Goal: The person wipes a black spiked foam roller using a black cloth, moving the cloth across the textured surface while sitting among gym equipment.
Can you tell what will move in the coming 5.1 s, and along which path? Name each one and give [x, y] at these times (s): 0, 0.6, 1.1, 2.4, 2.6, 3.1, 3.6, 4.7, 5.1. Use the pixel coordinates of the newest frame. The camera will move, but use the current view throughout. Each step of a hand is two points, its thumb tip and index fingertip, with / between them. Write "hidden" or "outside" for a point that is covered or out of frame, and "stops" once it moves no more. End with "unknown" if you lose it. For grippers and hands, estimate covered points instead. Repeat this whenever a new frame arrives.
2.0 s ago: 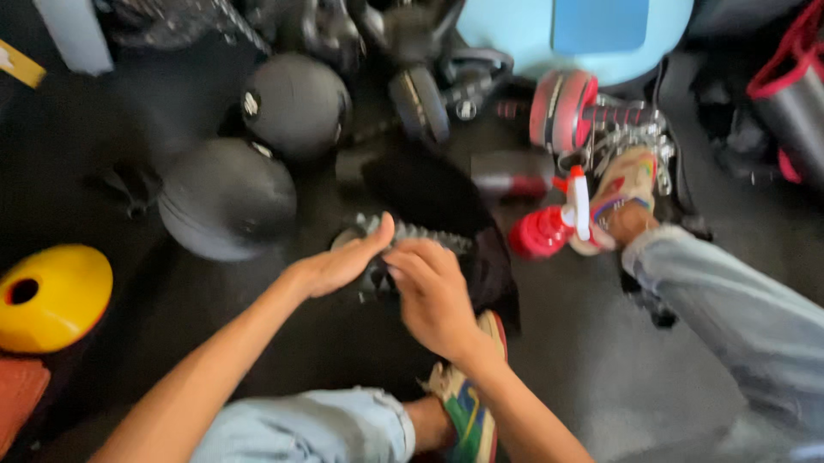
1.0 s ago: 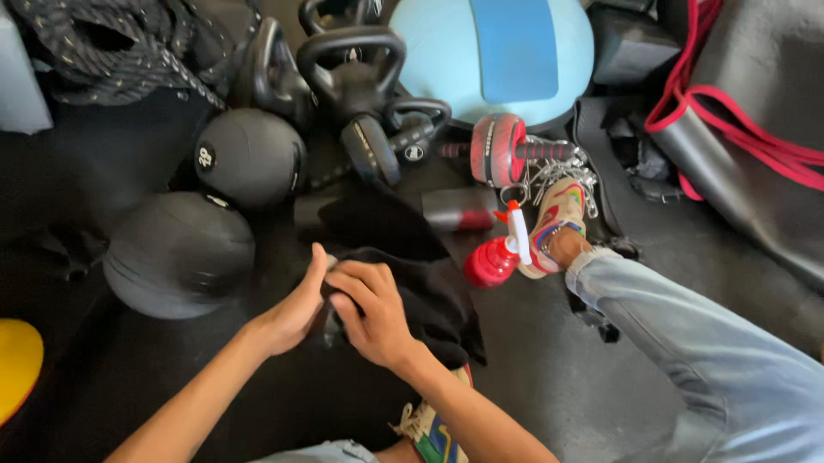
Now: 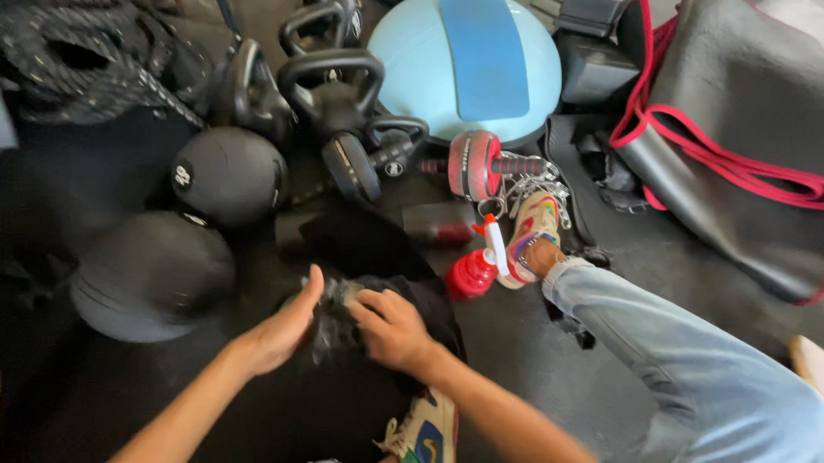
black spiked foam roller: [337, 319] [319, 319] [356, 314] [335, 316] [341, 316] [342, 315] [362, 314] [348, 314] [342, 314]
black cloth: [425, 316] [419, 319] [443, 333] [435, 325] [438, 324] [440, 330] [428, 354] [442, 336] [404, 327]
left hand: [315, 277]/[343, 321] [337, 258]/[318, 283] [338, 258]/[303, 288] [321, 257]/[304, 279] [317, 261]/[320, 283] [351, 254]/[309, 285] [349, 257]/[304, 285] [340, 270]/[306, 295] [344, 281]/[302, 302]
right hand: [363, 330]/[351, 315] [339, 320]/[330, 301] [457, 312]/[444, 302] [372, 340]/[370, 334] [382, 321]/[377, 323] [383, 315]/[383, 316] [438, 307]/[439, 310] [409, 319]/[416, 327] [401, 316]/[400, 322]

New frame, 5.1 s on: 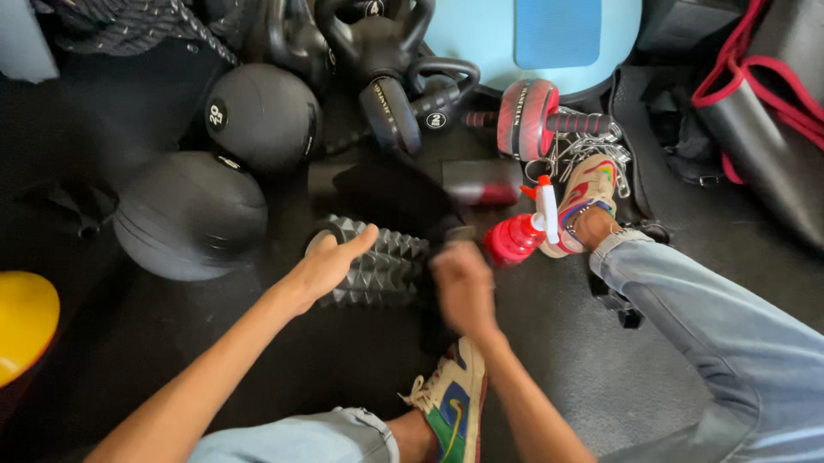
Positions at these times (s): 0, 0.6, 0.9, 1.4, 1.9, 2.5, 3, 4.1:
black spiked foam roller: [379, 268] [353, 273] [379, 278] [372, 272] [361, 272] [372, 264] [377, 258] [385, 271]
black cloth: [440, 286] [452, 278] [441, 306] [436, 303] [469, 292] [478, 285] [459, 299] [455, 286]
left hand: [383, 234]/[337, 252] [413, 245]/[369, 272] [422, 315]/[371, 297] [370, 332]/[359, 310] [378, 329]/[362, 300] [398, 333]/[383, 308] [415, 305]/[410, 290] [416, 262]/[367, 268]
right hand: [438, 274]/[436, 280] [372, 272]/[371, 279] [435, 278]/[431, 269] [418, 294]/[419, 280] [402, 280]/[401, 275] [382, 294]/[387, 284] [419, 262]/[410, 266] [427, 277]/[430, 283]

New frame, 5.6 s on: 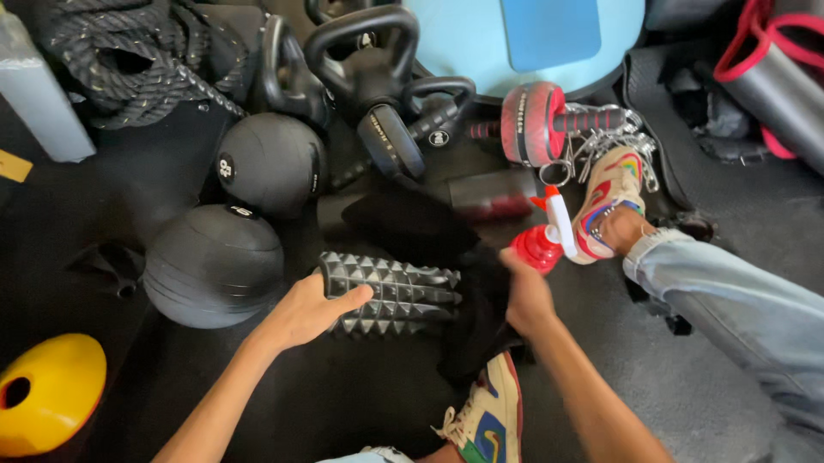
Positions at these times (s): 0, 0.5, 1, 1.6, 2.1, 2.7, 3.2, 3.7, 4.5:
black spiked foam roller: [386, 295] [385, 306] [362, 354] [350, 339] [346, 326] [346, 338] [350, 339] [339, 330] [345, 325]
black cloth: [479, 306] [458, 341] [470, 305] [473, 314] [457, 310] [452, 334] [452, 332] [471, 304] [474, 309]
left hand: [373, 299]/[338, 301] [403, 323]/[394, 326] [359, 362]/[307, 388] [352, 354]/[327, 368] [354, 366]/[331, 344] [349, 381]/[319, 367] [347, 411]/[321, 374] [326, 367]/[297, 364] [352, 360]/[316, 357]
right hand: [501, 262]/[490, 263] [446, 319]/[444, 317] [448, 339]/[437, 330] [431, 329]/[419, 324] [481, 280]/[472, 271] [451, 310]/[436, 301] [451, 312]/[448, 314] [508, 257]/[510, 248] [446, 306]/[442, 298]

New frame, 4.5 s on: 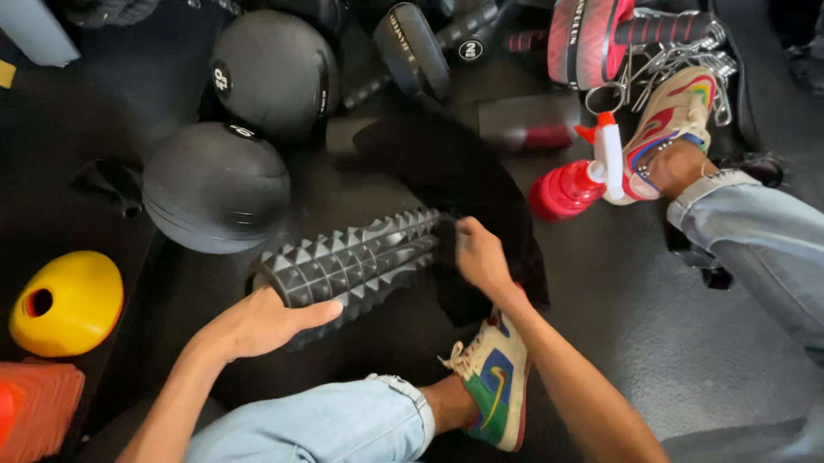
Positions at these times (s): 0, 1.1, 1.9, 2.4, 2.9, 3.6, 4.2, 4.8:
black spiked foam roller: [350, 273] [352, 280] [348, 266] [358, 265] [352, 272] [345, 272] [335, 270] [328, 270]
black cloth: [489, 257] [489, 259] [487, 261] [494, 262] [489, 268] [487, 259] [476, 261] [463, 253]
left hand: [357, 312]/[320, 303] [341, 333]/[328, 298] [358, 302]/[298, 290] [371, 303]/[320, 289] [362, 308]/[294, 298] [349, 315]/[281, 292] [366, 315]/[336, 307] [298, 296]/[293, 277]
right hand: [460, 254]/[456, 244] [430, 258]/[433, 250] [434, 257]/[438, 249] [440, 258]/[442, 248] [436, 261]/[445, 258] [430, 264]/[445, 273] [416, 251]/[411, 247] [387, 290]/[383, 268]

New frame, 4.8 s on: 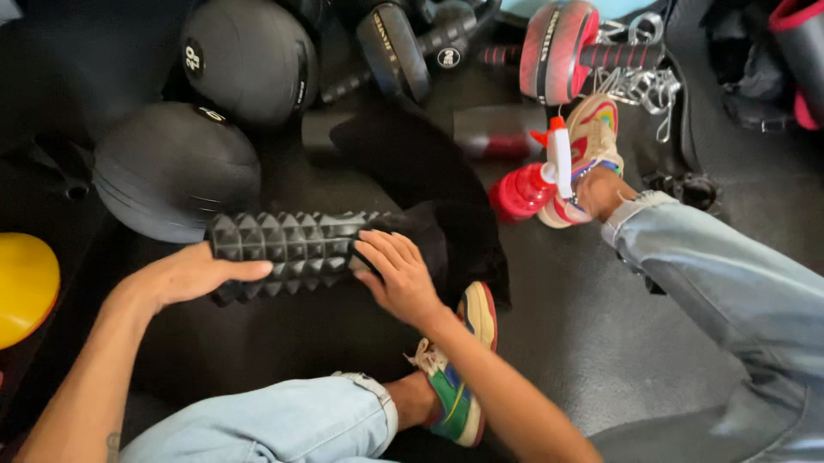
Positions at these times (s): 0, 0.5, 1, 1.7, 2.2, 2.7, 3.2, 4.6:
black spiked foam roller: [304, 253] [302, 260] [307, 259] [317, 251] [324, 244] [319, 244] [329, 244] [332, 250]
black cloth: [440, 247] [454, 250] [459, 259] [458, 254] [460, 247] [441, 274] [442, 271] [416, 232]
left hand: [272, 277]/[266, 259] [258, 290]/[261, 267] [268, 270]/[255, 278] [270, 250]/[271, 270] [292, 251]/[290, 235] [282, 237]/[279, 254] [322, 278]/[297, 260] [335, 307]/[320, 290]
right hand: [363, 279]/[360, 256] [401, 286]/[402, 275] [397, 276]/[416, 232] [417, 255]/[423, 262] [398, 289]/[433, 223] [426, 248]/[437, 239] [429, 244]/[434, 255] [438, 245]/[431, 239]

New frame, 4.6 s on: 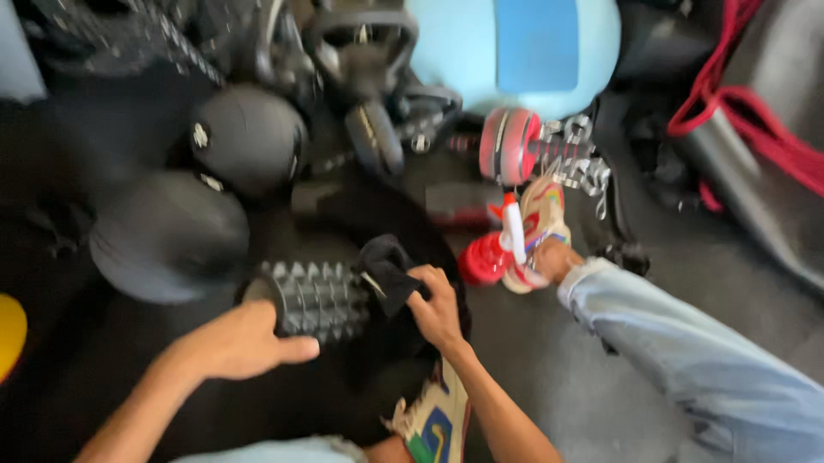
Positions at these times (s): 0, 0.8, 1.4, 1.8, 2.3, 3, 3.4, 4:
black spiked foam roller: [314, 301] [322, 303] [313, 304] [333, 306] [289, 312] [309, 288] [312, 295] [297, 303]
black cloth: [391, 286] [408, 297] [417, 300] [419, 284] [400, 304] [410, 301] [401, 305] [393, 294]
left hand: [315, 355]/[300, 340] [315, 346]/[311, 328] [312, 357]/[293, 348] [323, 356]/[299, 337] [317, 371]/[300, 367] [322, 350]/[309, 337] [302, 338]/[300, 328] [327, 362]/[292, 337]
right hand: [411, 298]/[405, 292] [440, 301]/[423, 289] [361, 315]/[363, 320] [448, 270]/[444, 266] [316, 322]/[305, 307] [347, 302]/[348, 306] [403, 322]/[374, 307] [318, 356]/[326, 306]

